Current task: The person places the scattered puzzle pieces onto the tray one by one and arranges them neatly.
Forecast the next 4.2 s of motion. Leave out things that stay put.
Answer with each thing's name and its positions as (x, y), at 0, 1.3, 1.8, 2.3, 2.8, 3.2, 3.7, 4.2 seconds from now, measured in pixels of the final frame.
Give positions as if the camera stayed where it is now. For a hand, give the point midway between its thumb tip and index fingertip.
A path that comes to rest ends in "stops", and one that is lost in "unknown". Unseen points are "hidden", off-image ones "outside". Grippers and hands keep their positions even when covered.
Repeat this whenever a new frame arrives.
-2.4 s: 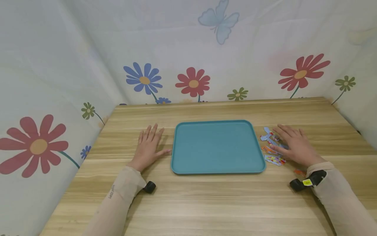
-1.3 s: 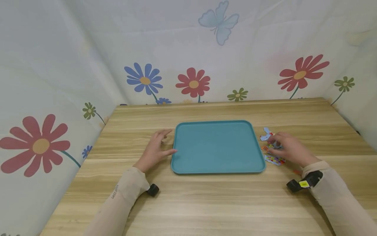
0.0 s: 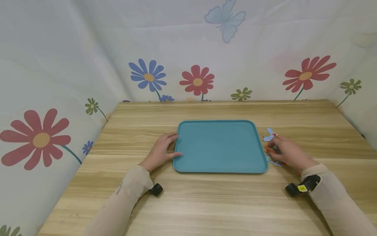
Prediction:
orange puzzle piece: (267, 150) (265, 133) (243, 130) (224, 133) (211, 135) (206, 138) stops
right hand: (262, 150) (257, 135) (238, 131) (220, 133) (207, 135) (201, 137) (201, 139) (203, 137)

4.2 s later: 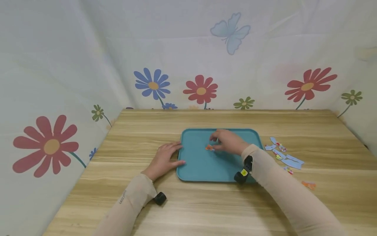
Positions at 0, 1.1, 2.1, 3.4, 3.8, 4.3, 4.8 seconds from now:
multicolored patterned puzzle piece: (288, 170) (288, 170) (288, 170) (277, 169) (277, 169) (280, 164) (275, 153)
right hand: (207, 144) (230, 141) (258, 152) (273, 169) (274, 168) (276, 165) (270, 155)

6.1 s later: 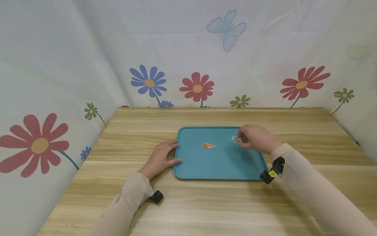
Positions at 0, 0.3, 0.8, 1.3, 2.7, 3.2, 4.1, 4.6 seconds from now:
multicolored patterned puzzle piece: (239, 140) (233, 141) (225, 143) stops
right hand: (235, 141) (229, 142) (222, 144) (219, 146) (227, 139) (240, 137) (261, 142) (269, 148)

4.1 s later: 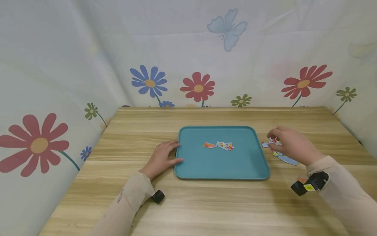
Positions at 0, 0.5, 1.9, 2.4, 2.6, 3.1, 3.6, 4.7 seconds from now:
plain light blue puzzle piece: (288, 160) (288, 160) (286, 159) (286, 159) (287, 159) (287, 154) (280, 146) (252, 141)
right hand: (262, 142) (271, 148) (281, 160) (282, 161) (282, 161) (284, 157) (276, 148) (248, 143)

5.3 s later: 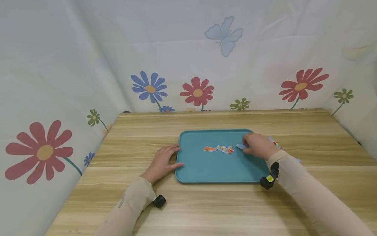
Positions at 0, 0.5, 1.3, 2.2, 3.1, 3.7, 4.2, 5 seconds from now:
right hand: (240, 148) (239, 149) (249, 143) (269, 147) (271, 155) (268, 154) (268, 154) (270, 151)

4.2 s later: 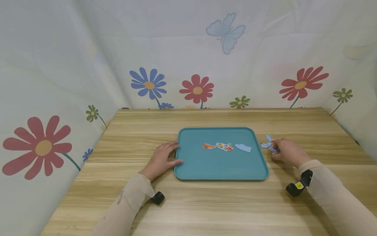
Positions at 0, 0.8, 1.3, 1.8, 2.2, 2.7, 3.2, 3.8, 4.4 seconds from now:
blue, pink and yellow puzzle piece: (274, 151) (276, 147) (272, 144) (259, 143) (244, 147) (233, 150) (222, 154) (213, 158) (211, 160)
right hand: (267, 153) (268, 149) (264, 146) (253, 146) (239, 148) (227, 150) (217, 156) (209, 159) (207, 160)

